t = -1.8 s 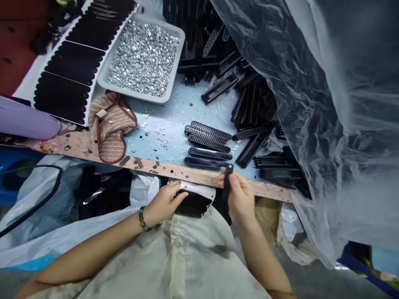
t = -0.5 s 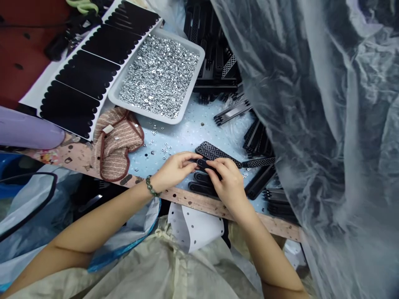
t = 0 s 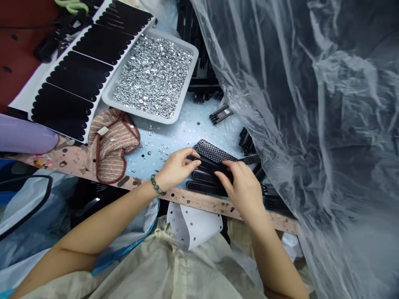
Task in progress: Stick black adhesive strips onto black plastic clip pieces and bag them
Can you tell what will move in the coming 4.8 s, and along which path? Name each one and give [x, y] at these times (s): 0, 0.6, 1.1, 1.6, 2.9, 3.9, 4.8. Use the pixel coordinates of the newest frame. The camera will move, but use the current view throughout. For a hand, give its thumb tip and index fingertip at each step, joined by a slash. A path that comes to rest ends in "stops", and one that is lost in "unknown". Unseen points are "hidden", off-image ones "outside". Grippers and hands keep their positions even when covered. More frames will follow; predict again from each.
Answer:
black adhesive strip: [211, 166] [218, 169] [217, 172] [225, 173] [220, 173] [221, 173] outside
black plastic clip piece: [211, 169] [211, 170] [211, 171] [219, 171] [215, 171] [217, 170] [213, 170]
left hand: [200, 161]/[199, 160] [199, 166]/[202, 163] [199, 165]/[201, 164] [211, 187]/[218, 171] [201, 184]/[209, 169] [202, 184]/[210, 169] [182, 244]/[179, 232]
right hand: [216, 173]/[219, 165] [226, 173]/[225, 174] [225, 171]/[228, 172] [227, 168]/[227, 169] [231, 167]/[230, 171] [228, 166]/[238, 166] unknown

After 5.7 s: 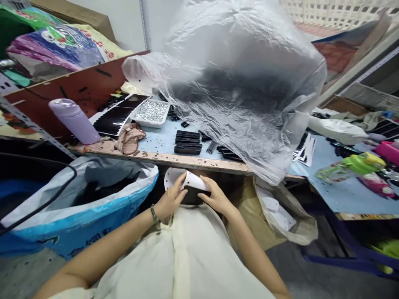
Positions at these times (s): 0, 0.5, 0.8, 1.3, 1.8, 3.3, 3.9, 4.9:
white sticker backing sheet: [188, 184] [189, 186] [182, 184] [186, 177] [187, 176] [181, 182] stops
black adhesive strip: hidden hidden [185, 181] [189, 164] [189, 155] [179, 127] [183, 128] [185, 130]
left hand: [185, 190]/[186, 173] [186, 183]/[177, 161] [186, 180]/[179, 162] [188, 172]/[190, 167] [183, 168]/[184, 165] [177, 136]/[179, 137] [180, 137]/[181, 138] [182, 137]/[183, 139]
right hand: [200, 195]/[199, 178] [201, 183]/[199, 174] [190, 184]/[186, 176] [194, 171]/[189, 169] [193, 165]/[192, 159] [182, 136]/[180, 135] [191, 137]/[191, 136] [194, 138]/[197, 137]

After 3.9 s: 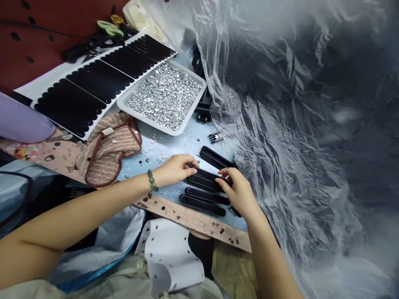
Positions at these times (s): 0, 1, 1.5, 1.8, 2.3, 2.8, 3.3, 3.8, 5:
white sticker backing sheet: [171, 253] [171, 253] [171, 253] [173, 262] [184, 226] [185, 221] [179, 218] [168, 239] [173, 252]
black adhesive strip: [209, 175] [211, 179] [212, 186] [212, 186] [212, 186] hidden hidden hidden hidden
black adhesive strip: hidden hidden hidden hidden hidden hidden [192, 215] [236, 204] [203, 162]
black plastic clip piece: [217, 159] [217, 159] [208, 165] [204, 162] [211, 166] [211, 166] [211, 166] [211, 166] [204, 165]
left hand: [196, 171]/[198, 170] [200, 174]/[201, 175] [196, 177]/[197, 174] [151, 297]/[178, 271] [175, 231]/[181, 233] [182, 221]/[177, 213] [184, 224]/[180, 229] [170, 232]/[174, 223] [196, 157]/[196, 156]
right hand: [216, 178]/[217, 175] [220, 179]/[225, 177] [219, 163]/[215, 161] [212, 166]/[212, 164] [201, 256]/[199, 221] [199, 238]/[203, 222] [196, 229]/[191, 222] [240, 192]/[235, 190] [219, 167]/[215, 167]

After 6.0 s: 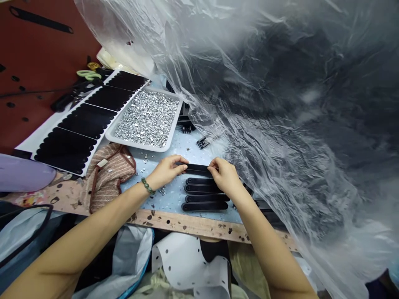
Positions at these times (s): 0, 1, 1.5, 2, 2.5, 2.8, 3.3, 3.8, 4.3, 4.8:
black adhesive strip: [198, 168] [201, 167] [200, 166] [193, 164] [205, 200] [203, 161] hidden hidden hidden hidden
black plastic clip piece: [204, 206] [204, 206] [204, 206] [204, 206] [204, 206] [204, 206] [208, 212] [213, 200] hidden hidden
black plastic clip piece: [206, 198] [206, 198] [206, 198] [206, 198] [206, 198] [206, 198] [210, 202] [211, 191] hidden hidden
black plastic clip piece: [203, 189] [203, 189] [203, 189] [203, 189] [203, 189] [203, 189] [210, 192] [207, 181] hidden hidden
black plastic clip piece: [202, 182] [202, 182] [202, 182] [202, 182] [202, 182] [202, 182] [210, 184] [206, 173] hidden hidden
black plastic clip piece: [198, 170] [201, 170] [201, 168] [193, 168] [208, 205] [204, 164] [214, 178] [207, 171] hidden hidden
large clear plastic bag of black pieces: [281, 100] [281, 100] [281, 100] [281, 100] [281, 100] [281, 100] [281, 100] [281, 100] [281, 100] [380, 35]
left hand: [189, 167]/[188, 165] [193, 165]/[194, 164] [192, 168]/[194, 162] [202, 183]/[202, 170] [205, 212]/[207, 187] [203, 173]/[200, 162] [204, 213]/[210, 175] [201, 204]/[204, 163] outside/[75, 250] [242, 202]/[249, 189]
right hand: [211, 168]/[211, 169] [210, 166]/[214, 167] [215, 166]/[216, 159] [213, 192]/[208, 172] [216, 193]/[213, 179] [256, 180]/[245, 174] [211, 201]/[215, 182] [256, 215]/[248, 200] [252, 192]/[247, 178] [355, 162]/[352, 157]

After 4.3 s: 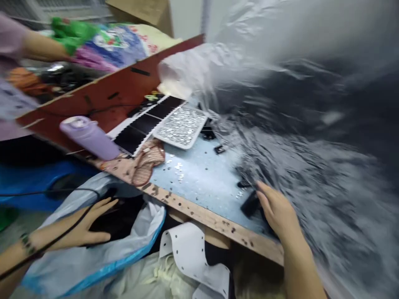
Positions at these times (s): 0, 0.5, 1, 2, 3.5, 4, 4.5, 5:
large clear plastic bag of black pieces: [305, 120] [389, 68] [298, 115] stops
black plastic clip piece: hidden [260, 202] [260, 202] [260, 202] [207, 204] [211, 201] [212, 198] [212, 198]
black plastic clip piece: hidden [261, 183] [236, 188] [208, 174] [213, 189] stops
black plastic clip piece: hidden hidden [253, 169] [240, 181] [218, 183] [217, 182] [221, 179] [214, 179]
black plastic clip piece: hidden hidden hidden hidden [226, 158] [226, 158] [231, 155] [224, 171]
left hand: [107, 230]/[120, 200] [248, 202]/[256, 193] [223, 183]/[232, 182] [198, 174]/[202, 171] [193, 201]/[202, 188] [195, 195]/[199, 192] [225, 167]/[227, 159] [217, 169]/[222, 169]
right hand: [259, 196]/[256, 185] [382, 184]/[383, 180] [249, 162]/[272, 150] [245, 187]/[246, 177] [219, 219]/[218, 206] [227, 199]/[227, 184] [226, 187]/[226, 186] [227, 190]/[218, 187]

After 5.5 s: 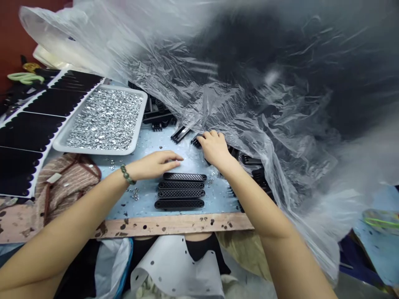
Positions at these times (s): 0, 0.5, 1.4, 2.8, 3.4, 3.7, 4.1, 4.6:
black plastic clip piece: [199, 140] [179, 160] [179, 160] [182, 175] stops
left hand: [182, 165]/[184, 163] [165, 162]/[172, 152] [167, 156]/[171, 155] [127, 185]/[133, 175] [151, 175]/[154, 174] [160, 179]/[167, 175] [155, 183]/[167, 174] [149, 184]/[159, 173]
right hand: [205, 142]/[199, 140] [185, 160]/[175, 150] [186, 160]/[178, 155] [210, 186]/[207, 183] [209, 177]/[207, 178] [205, 178]/[199, 176] [206, 180]/[198, 175] [213, 178]/[206, 173]

